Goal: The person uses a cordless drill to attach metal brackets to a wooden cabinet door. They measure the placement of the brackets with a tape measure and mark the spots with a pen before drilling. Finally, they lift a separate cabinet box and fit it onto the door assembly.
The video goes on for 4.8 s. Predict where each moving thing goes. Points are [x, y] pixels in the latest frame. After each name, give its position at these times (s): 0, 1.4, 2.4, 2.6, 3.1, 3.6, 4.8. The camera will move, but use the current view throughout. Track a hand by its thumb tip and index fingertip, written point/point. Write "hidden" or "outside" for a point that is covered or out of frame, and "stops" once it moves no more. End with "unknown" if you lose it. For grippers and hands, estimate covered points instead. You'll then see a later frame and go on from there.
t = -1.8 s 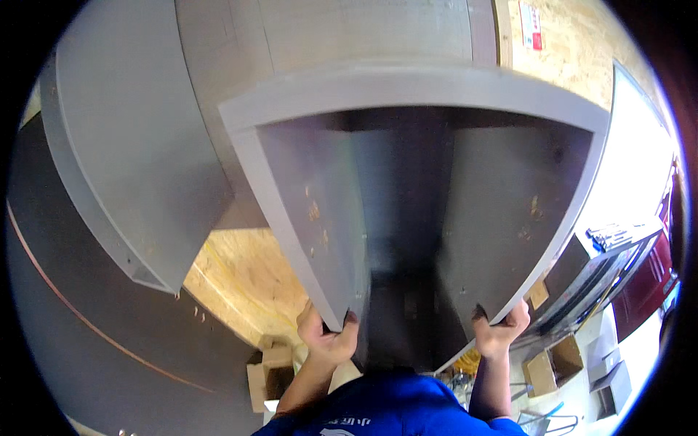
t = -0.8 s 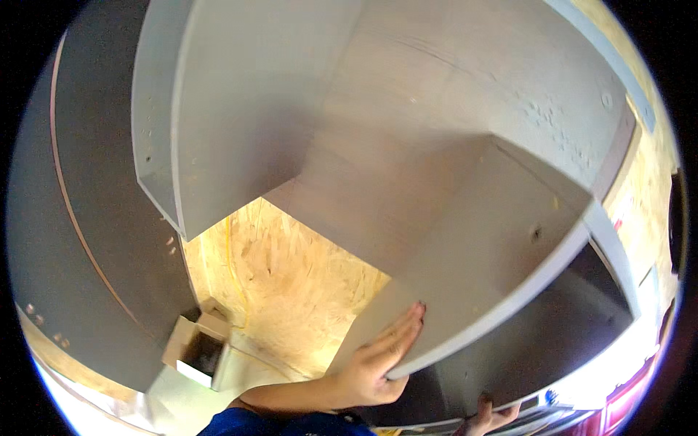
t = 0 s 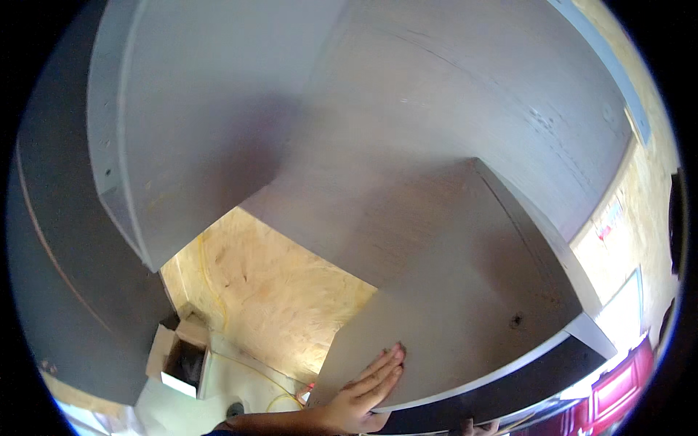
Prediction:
gray open-front cabinet box: [469, 316] [455, 336] [427, 315] [436, 314] [434, 311] [437, 336] [416, 326]
left hand: [396, 404]/[402, 364] [339, 392]/[336, 383] [276, 372]/[255, 347] [285, 382]/[262, 354] [310, 384]/[297, 366] [329, 392]/[329, 387] [329, 394]/[329, 389]
right hand: [465, 418]/[492, 403] [443, 419]/[465, 400] [436, 422]/[480, 396] [439, 421]/[486, 397] [429, 420]/[475, 395] [433, 416]/[443, 409] [426, 416]/[432, 409]

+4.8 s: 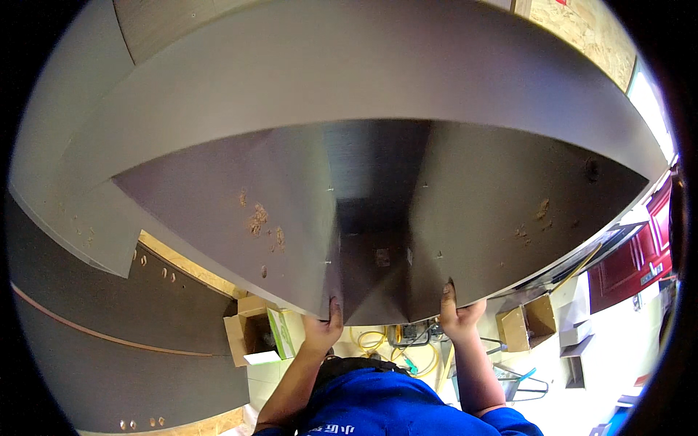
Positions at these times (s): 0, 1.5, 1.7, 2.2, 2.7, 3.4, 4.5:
gray open-front cabinet box: [376, 185] [400, 194] [400, 194] [400, 194] [400, 194] [400, 194] hidden
left hand: [333, 299]/[332, 294] [343, 328]/[344, 323] [355, 344]/[359, 342] [314, 393]/[333, 391] [394, 413]/[403, 393] [396, 430]/[391, 419] outside
right hand: [447, 291]/[449, 280] [395, 356]/[397, 340] [351, 377]/[346, 368] [334, 398]/[330, 388] [391, 396]/[399, 381] outside outside

